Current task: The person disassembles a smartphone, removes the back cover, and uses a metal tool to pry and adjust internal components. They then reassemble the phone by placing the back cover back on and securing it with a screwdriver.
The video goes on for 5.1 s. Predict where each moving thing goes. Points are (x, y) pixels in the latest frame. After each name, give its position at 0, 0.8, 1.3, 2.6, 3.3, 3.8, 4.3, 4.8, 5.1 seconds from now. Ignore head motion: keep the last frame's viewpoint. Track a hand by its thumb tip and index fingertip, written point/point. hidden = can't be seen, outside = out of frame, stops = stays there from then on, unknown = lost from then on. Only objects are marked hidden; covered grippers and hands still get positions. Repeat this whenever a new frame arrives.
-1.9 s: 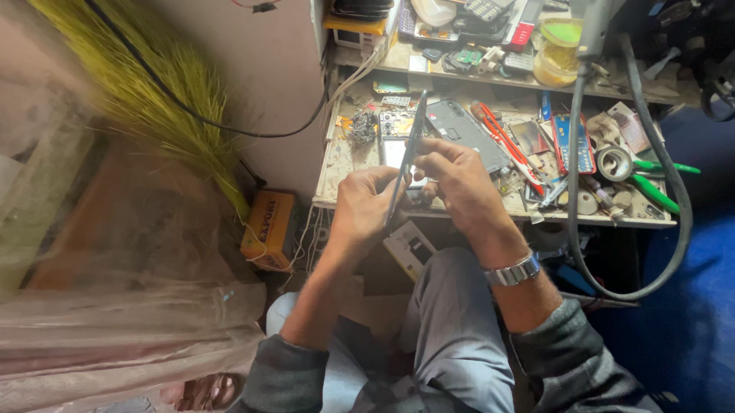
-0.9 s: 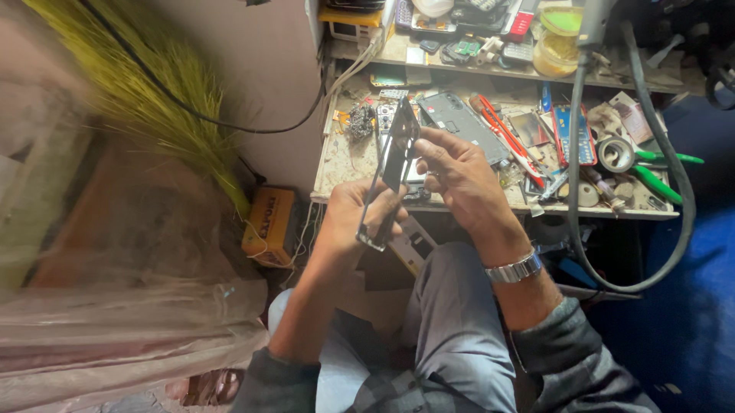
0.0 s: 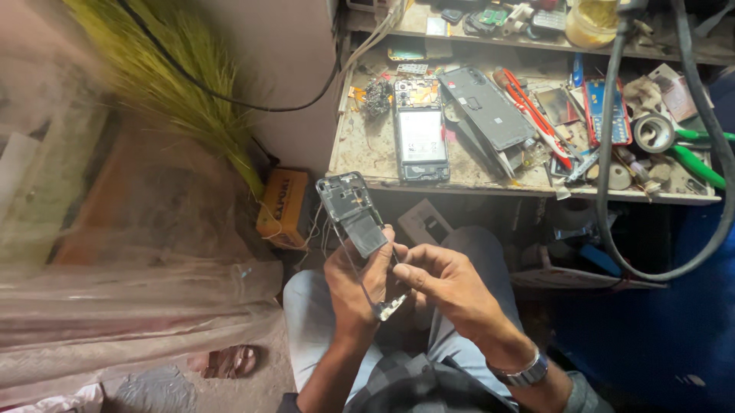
black phone midframe: (363, 243) (403, 289) (412, 290) (418, 309) (418, 317) (415, 319) (419, 302) (419, 301) (423, 311)
metal tweezers: (505, 164) (505, 164) (505, 164) (505, 164) (505, 164) (505, 164) (480, 145) (491, 181) (452, 239)
left hand: (388, 236)/(392, 236) (314, 253)/(357, 245) (343, 264)/(369, 259) (381, 290)/(385, 292) (387, 295)/(391, 298) (390, 297)/(400, 295) (386, 286)/(388, 289) (386, 285)/(388, 287) (394, 291)/(393, 295)
right hand: (404, 269)/(399, 270) (448, 270)/(448, 282) (448, 266)/(454, 280) (448, 278)/(452, 291) (447, 284)/(446, 296) (474, 220)/(471, 227) (501, 162)/(507, 150) (483, 220)/(469, 208) (426, 268)/(426, 269)

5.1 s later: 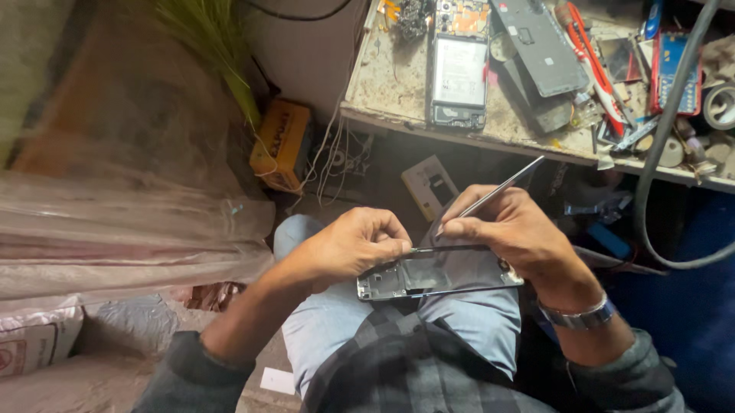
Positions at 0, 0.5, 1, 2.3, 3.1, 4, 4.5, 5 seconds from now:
metal tweezers: (489, 196) (467, 212) (463, 211) (466, 206) (464, 206) (474, 203) (474, 220) (468, 221)
right hand: (448, 227)/(447, 228) (432, 249)/(428, 245) (428, 247)/(423, 241) (431, 243)/(426, 241) (433, 243)/(427, 241) (441, 235)/(442, 228) (437, 250)/(433, 239) (431, 251)/(429, 240)

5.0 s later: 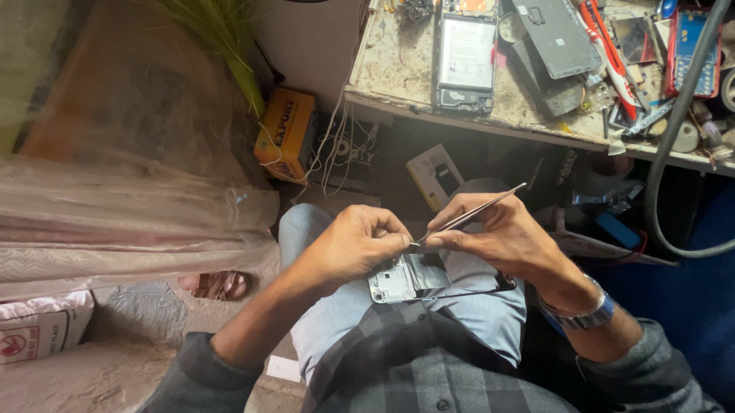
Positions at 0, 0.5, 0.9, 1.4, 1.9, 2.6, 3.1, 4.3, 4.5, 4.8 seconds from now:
black phone midframe: (440, 274) (440, 273) (440, 273) (440, 272) (446, 272) (434, 286) (444, 295) (460, 265) (462, 268) (465, 278)
metal tweezers: (474, 212) (473, 207) (470, 206) (470, 202) (483, 194) (501, 205) (547, 236) (553, 234) (576, 201) (543, 193)
left hand: (408, 242)/(408, 247) (408, 240)/(408, 246) (408, 241)/(409, 246) (405, 237)/(409, 250) (414, 241)/(422, 238) (407, 256)/(409, 252) (413, 261)/(417, 260) (434, 233)/(437, 231) (432, 235)/(435, 235) (436, 245)/(436, 244)
right hand: (436, 243)/(434, 232) (436, 242)/(436, 232) (430, 239)/(434, 233) (428, 234)/(433, 232) (446, 219)/(447, 224) (472, 213)/(473, 219) (484, 233)/(492, 226) (502, 199)/(521, 186) (515, 206)/(519, 208) (508, 193)/(511, 207)

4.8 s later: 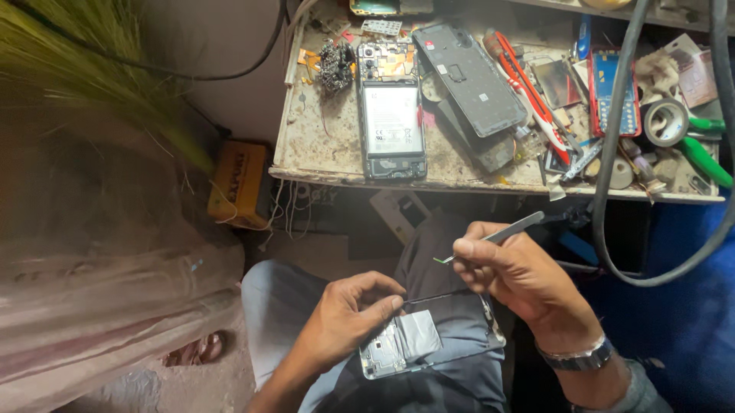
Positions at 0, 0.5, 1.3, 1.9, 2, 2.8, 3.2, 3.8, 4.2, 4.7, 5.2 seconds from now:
metal tweezers: (497, 237) (477, 244) (474, 243) (471, 243) (472, 243) (479, 254) (481, 315) (475, 344) (471, 352) (469, 357) (470, 360)
right hand: (463, 242)/(469, 253) (456, 245)/(457, 254) (452, 244)/(453, 256) (446, 249)/(453, 262) (446, 249)/(453, 262) (433, 271)/(438, 274) (424, 305)/(429, 293) (423, 321)/(429, 307) (421, 326)/(426, 310) (427, 328)/(423, 315) (429, 331)/(429, 315)

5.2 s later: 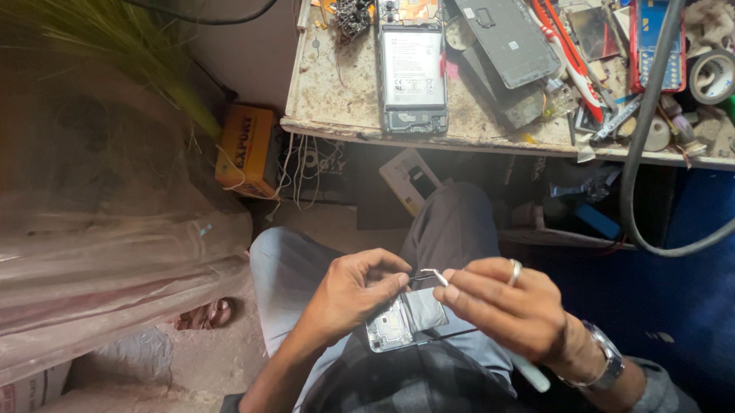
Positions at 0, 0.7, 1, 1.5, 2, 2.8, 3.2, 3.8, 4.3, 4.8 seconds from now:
metal tweezers: (490, 329) (475, 260) (463, 255) (459, 253) (462, 248) (438, 233) (446, 232) (431, 266) (427, 258) (491, 239)
left hand: (403, 278)/(408, 275) (401, 274)/(402, 280) (401, 271)/(407, 279) (404, 275)/(410, 283) (405, 275)/(411, 284) (404, 282)/(411, 294) (405, 290)/(409, 291) stops
right hand: (447, 299)/(449, 283) (434, 284)/(437, 281) (424, 280)/(428, 279) (420, 280)/(431, 279) (423, 278)/(435, 278) (415, 279)/(432, 271) (418, 272)/(432, 268) (430, 292)/(434, 287) (424, 283)/(431, 289) (469, 253)/(455, 256)

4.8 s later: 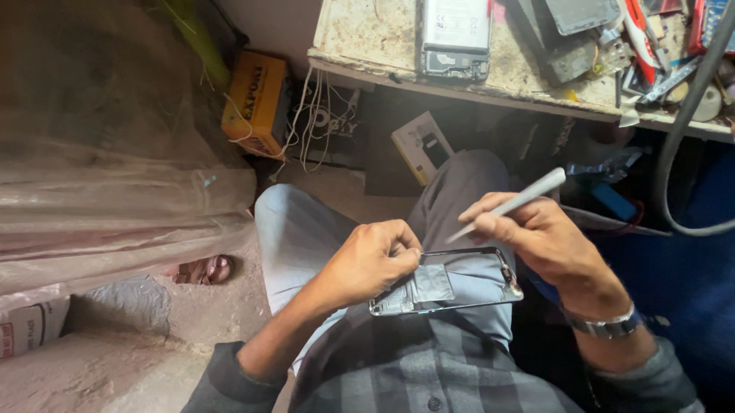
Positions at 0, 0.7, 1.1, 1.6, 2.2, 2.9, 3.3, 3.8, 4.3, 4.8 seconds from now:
metal tweezers: (506, 206) (489, 250) (486, 250) (485, 250) (487, 252) (487, 254) (487, 252) (488, 247) (485, 248) (480, 250)
right hand: (482, 220)/(467, 224) (464, 266)/(458, 252) (462, 265)/(456, 251) (464, 265)/(456, 252) (462, 268)/(457, 254) (463, 269)/(455, 254) (463, 268)/(455, 253) (463, 259)/(459, 246) (464, 264)/(456, 251) (459, 270)/(450, 254)

